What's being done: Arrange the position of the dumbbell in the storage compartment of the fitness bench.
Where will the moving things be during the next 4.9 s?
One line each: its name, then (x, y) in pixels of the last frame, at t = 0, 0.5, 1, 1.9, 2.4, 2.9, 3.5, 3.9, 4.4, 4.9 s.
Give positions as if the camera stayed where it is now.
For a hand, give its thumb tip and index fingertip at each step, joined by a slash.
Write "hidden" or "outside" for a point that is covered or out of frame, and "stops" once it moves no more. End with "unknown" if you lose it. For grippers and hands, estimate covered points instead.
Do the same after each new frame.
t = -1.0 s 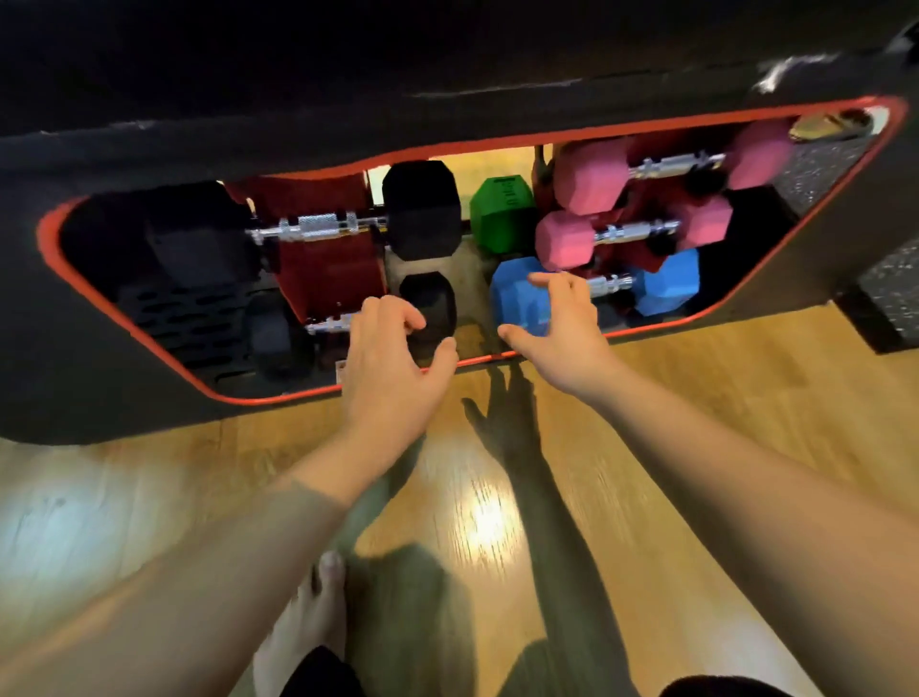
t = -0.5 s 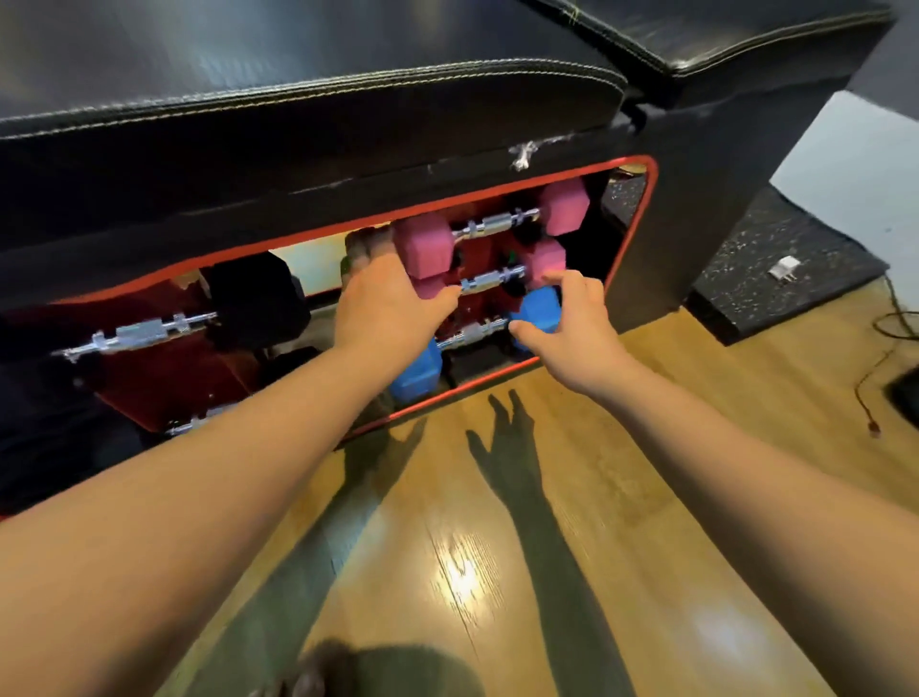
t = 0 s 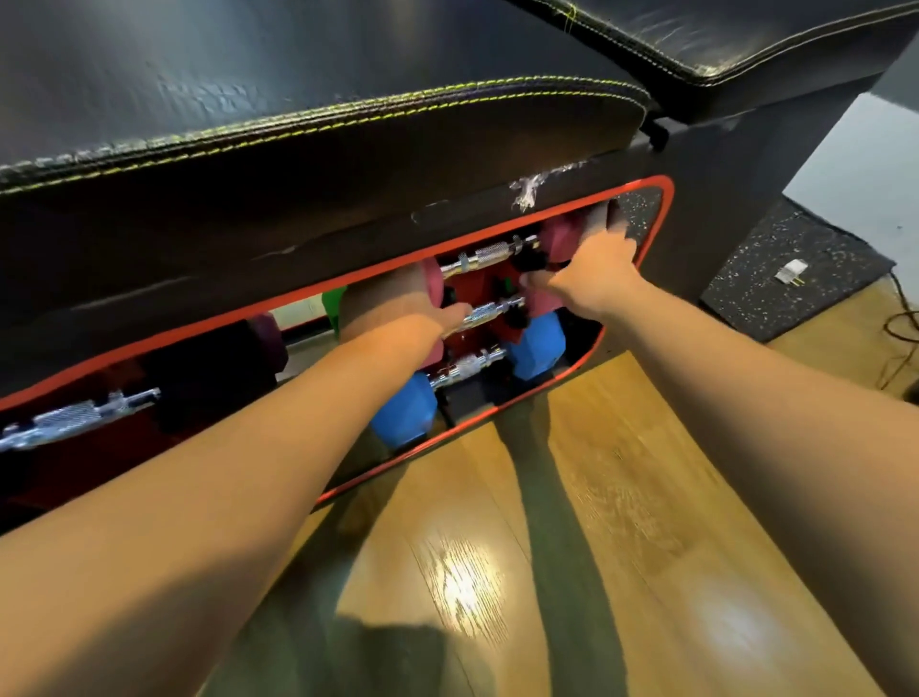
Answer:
left hand: (468, 300)/(431, 325) (474, 302)/(427, 311) (469, 302)/(424, 317) (460, 367)/(431, 372) (459, 353)/(411, 369) (454, 353)/(399, 353) (440, 410)/(383, 376) stops
right hand: (520, 274)/(605, 201) (524, 262)/(587, 217) (519, 265)/(584, 224) (511, 329)/(580, 264) (508, 325)/(555, 336) (511, 324)/(560, 308) (523, 365)/(568, 315) (526, 364)/(568, 321) (528, 362)/(569, 316) (528, 356)/(569, 312)

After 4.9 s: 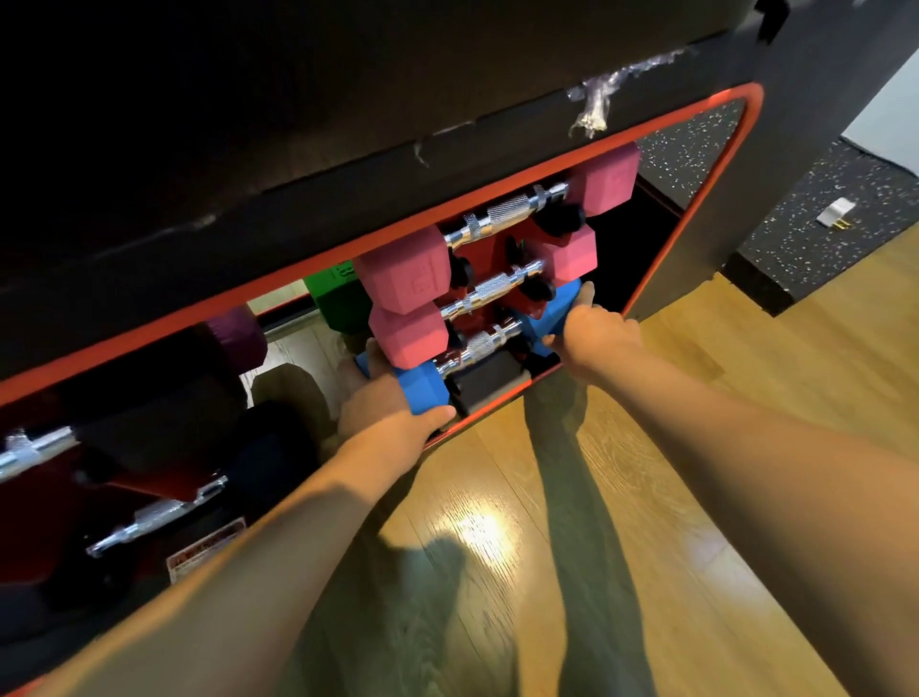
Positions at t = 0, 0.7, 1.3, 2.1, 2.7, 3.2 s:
small pink dumbbell: (491, 290) (491, 290) (492, 290) (455, 318) stops
large black dumbbell: (11, 460) (11, 460) (11, 460) (11, 460) outside outside
left hand: (451, 411)/(384, 357) (486, 277)/(420, 306) (507, 355)/(435, 354) outside outside outside
right hand: (548, 331)/(595, 276) (542, 218)/(630, 146) (546, 282)/(584, 234) outside/(220, 397) (77, 439)/(201, 385) (46, 433)/(215, 333)

